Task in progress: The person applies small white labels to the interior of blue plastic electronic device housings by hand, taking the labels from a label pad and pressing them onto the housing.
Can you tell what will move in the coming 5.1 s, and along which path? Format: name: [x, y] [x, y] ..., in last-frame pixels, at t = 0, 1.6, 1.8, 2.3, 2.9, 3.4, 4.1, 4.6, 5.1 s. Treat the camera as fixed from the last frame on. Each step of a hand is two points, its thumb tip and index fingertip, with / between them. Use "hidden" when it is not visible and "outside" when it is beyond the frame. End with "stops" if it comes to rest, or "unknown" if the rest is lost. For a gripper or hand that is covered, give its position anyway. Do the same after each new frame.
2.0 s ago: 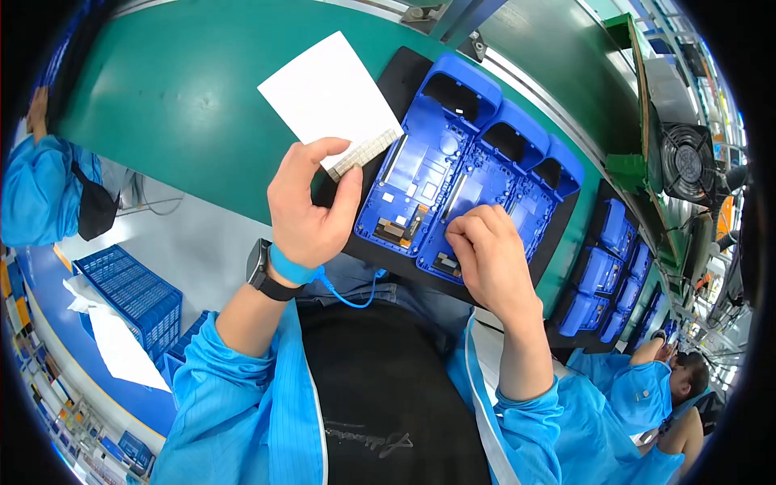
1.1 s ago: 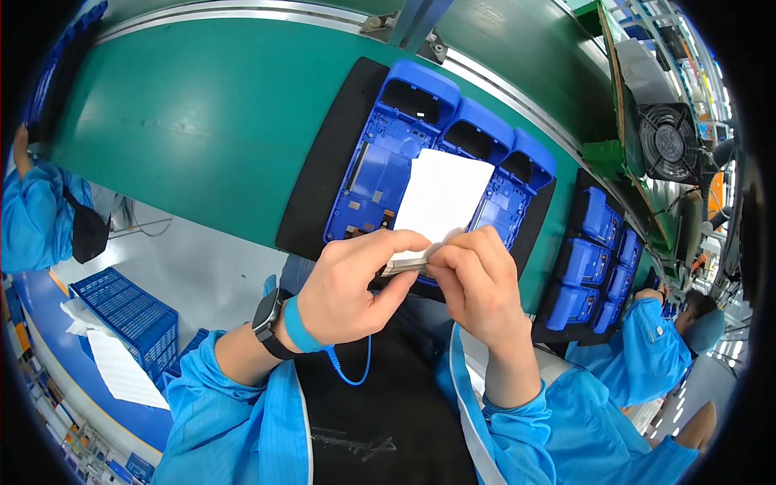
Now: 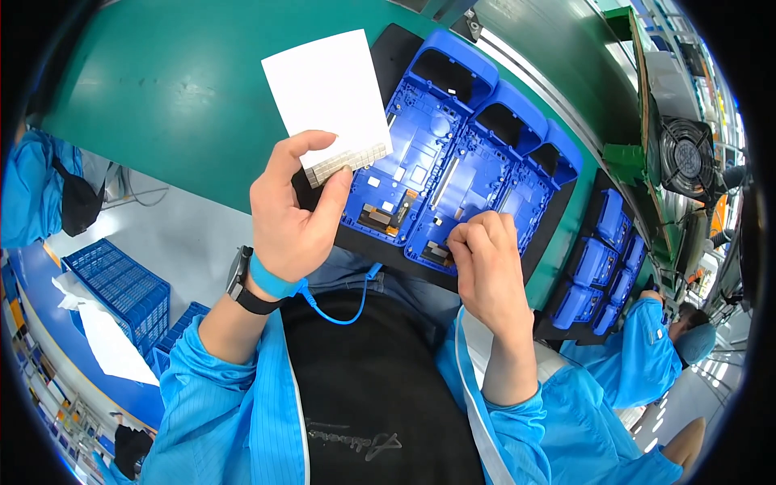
white label pad: [330, 104] [271, 89] [262, 89] [263, 92] [264, 95] [266, 95] [261, 94] [259, 87] [237, 126]
black foam tray with three blue housings: [466, 170] [466, 170] [466, 170] [466, 170] [466, 170] [466, 170] [466, 170] [466, 170] [427, 190]
left hand: [343, 173]/[331, 138] [304, 163]/[282, 121] [291, 148]/[268, 111] [297, 151]/[273, 117] [298, 152]/[276, 119] [294, 154]/[273, 115] [301, 156]/[269, 109] [301, 155]/[276, 90] [268, 175]/[250, 116]
right hand: [460, 242]/[458, 239] [431, 209]/[433, 210] [403, 185]/[405, 185] [393, 179]/[398, 179] [394, 182]/[399, 182] [410, 204]/[414, 204] [472, 236]/[497, 207] [504, 262]/[530, 244] [510, 229]/[526, 215]

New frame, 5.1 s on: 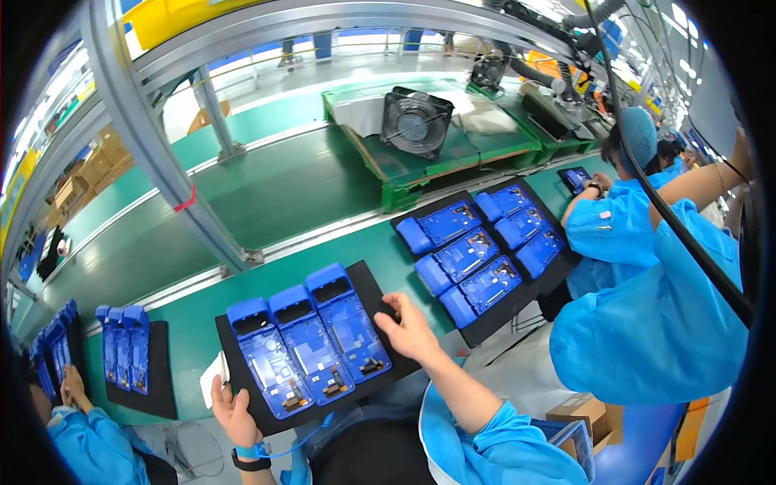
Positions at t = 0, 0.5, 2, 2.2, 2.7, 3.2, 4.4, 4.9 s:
white label pad: [215, 378] [251, 413] [244, 289] [235, 293] [256, 235] [390, 188] [147, 388] [220, 370]
black foam tray with three blue housings: [310, 347] [322, 336] [349, 329] [348, 331] [390, 300] [474, 258] [465, 255] [465, 255]
black foam tray with three blue housings: [131, 356] [131, 356] [131, 356] [131, 356] [131, 356] [131, 356] [129, 354] [184, 355]
left hand: [243, 393]/[218, 372] [291, 423]/[262, 400] [243, 295]/[249, 278] [229, 304]/[240, 288] [246, 295]/[243, 243] [417, 217]/[397, 178] [183, 394]/[147, 376] [261, 387]/[229, 361]
right hand: [378, 317]/[387, 298] [391, 380]/[408, 377] [386, 403]/[389, 368] [388, 398]/[388, 367] [435, 383]/[435, 347] [496, 326]/[498, 307] [336, 369]/[335, 359] [255, 358]/[258, 342]

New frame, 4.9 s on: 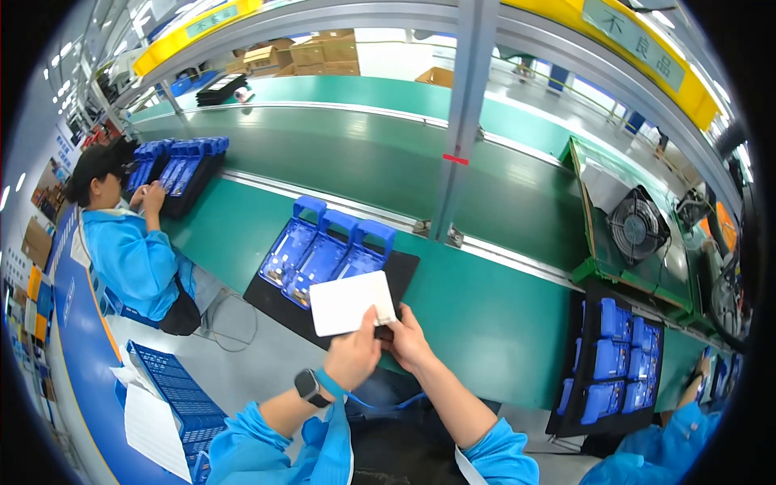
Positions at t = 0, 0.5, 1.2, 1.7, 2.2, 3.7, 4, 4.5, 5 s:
white label pad: [352, 303] [351, 266] [392, 308] [441, 320] [488, 331] [436, 299] stops
black foam tray with three blue housings: [325, 267] [454, 326] [464, 330] stops
left hand: [374, 341]/[370, 304] [392, 322]/[368, 268] [416, 363]/[406, 308] [443, 368]/[442, 343] [462, 376]/[481, 353] [429, 337]/[432, 317] stops
right hand: [385, 314]/[393, 302] [519, 373]/[529, 357] [498, 375]/[515, 361] [502, 367]/[510, 358] [468, 373]/[475, 366] [494, 376]/[494, 373] stops

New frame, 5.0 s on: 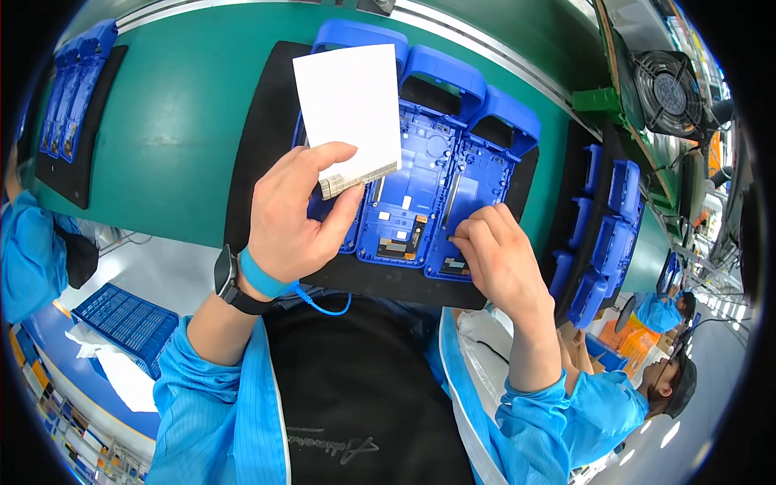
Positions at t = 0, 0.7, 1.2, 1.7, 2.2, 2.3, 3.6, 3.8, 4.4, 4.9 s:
white label pad: [349, 115] [350, 115] [347, 115] [438, 193] [422, 201] [412, 200] [282, 102] [283, 103] [284, 105] [284, 110]
left hand: [352, 187]/[350, 150] [344, 187]/[345, 147] [352, 191]/[347, 152] [410, 272]/[433, 224] [408, 283]/[426, 228] [401, 269]/[412, 211] [297, 174]/[281, 136] stops
right hand: [463, 240]/[466, 237] [472, 254]/[473, 249] [472, 253]/[474, 247] [425, 272]/[433, 260] [422, 275]/[422, 269] [430, 275]/[432, 274] [406, 214]/[404, 206] [406, 213]/[406, 207] [411, 218]/[411, 211] [422, 231]/[421, 227]

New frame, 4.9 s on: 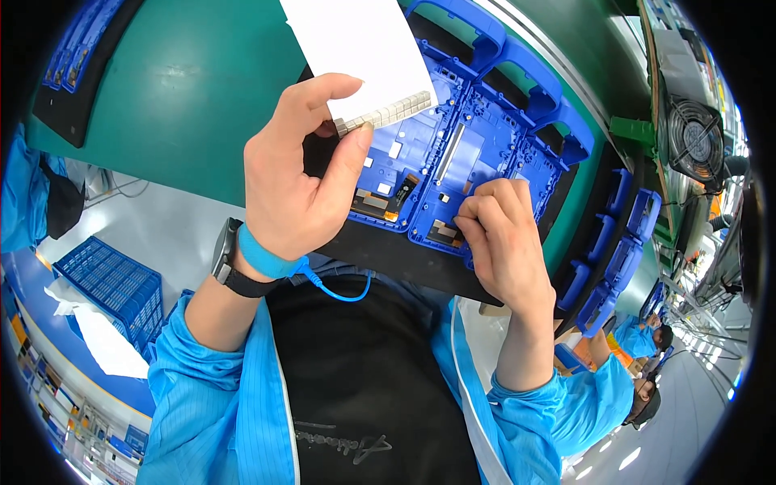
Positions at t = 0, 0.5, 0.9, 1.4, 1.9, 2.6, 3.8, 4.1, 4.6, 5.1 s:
white label pad: [361, 58] [368, 58] [447, 143] [367, 79] [284, 52] [307, 60] [273, 60] [264, 53] [270, 13] [203, 173]
black foam tray with three blue housings: [466, 154] [466, 154] [466, 154] [466, 154] [466, 154] [466, 154] [466, 154] [466, 154] [464, 155] [438, 162]
left hand: [360, 133]/[351, 87] [368, 143]/[362, 96] [413, 234]/[441, 185] [359, 180]/[362, 123] [297, 120]/[275, 115] [313, 148]/[301, 122] [281, 124]/[276, 102] [286, 126]/[274, 88] [327, 146]/[289, 59] [268, 266]/[218, 194]
right hand: [464, 220]/[466, 216] [467, 221]/[471, 212] [433, 233]/[446, 221] [443, 229]/[451, 229] [389, 162]/[390, 158] [400, 161]/[402, 149] [407, 190]/[404, 186] [409, 191]/[404, 182] [508, 253]/[544, 236] [510, 259]/[544, 245]

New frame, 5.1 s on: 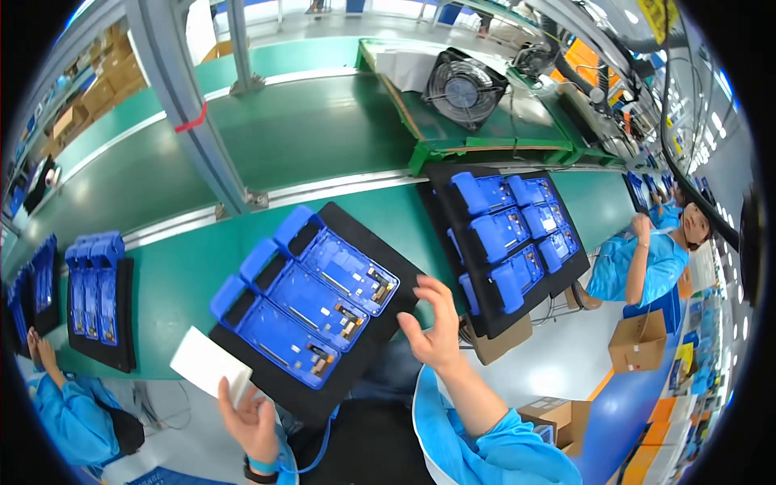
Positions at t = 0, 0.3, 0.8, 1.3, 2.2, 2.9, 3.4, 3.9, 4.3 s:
white label pad: [211, 365] [271, 365] [227, 330] [223, 296] [231, 237] [474, 155] [466, 160] [361, 181] [145, 283]
black foam tray with three blue housings: [313, 303] [338, 296] [347, 280] [347, 298] [415, 283] [523, 228] [514, 227] [501, 232] [524, 228]
left hand: [267, 404]/[224, 374] [325, 427]/[285, 387] [281, 389]/[242, 351] [236, 326]/[229, 300] [269, 344]/[267, 258] [505, 210]/[483, 177] [498, 203]/[474, 181] [389, 254]/[368, 205] [216, 312]/[165, 298]
right hand: [404, 319]/[420, 292] [401, 379]/[401, 381] [424, 344]/[412, 339] [401, 359]/[390, 352] [494, 352]/[480, 326] [552, 287]/[550, 274] [543, 278]/[540, 271] [547, 282]/[546, 287] [575, 304]/[581, 303]

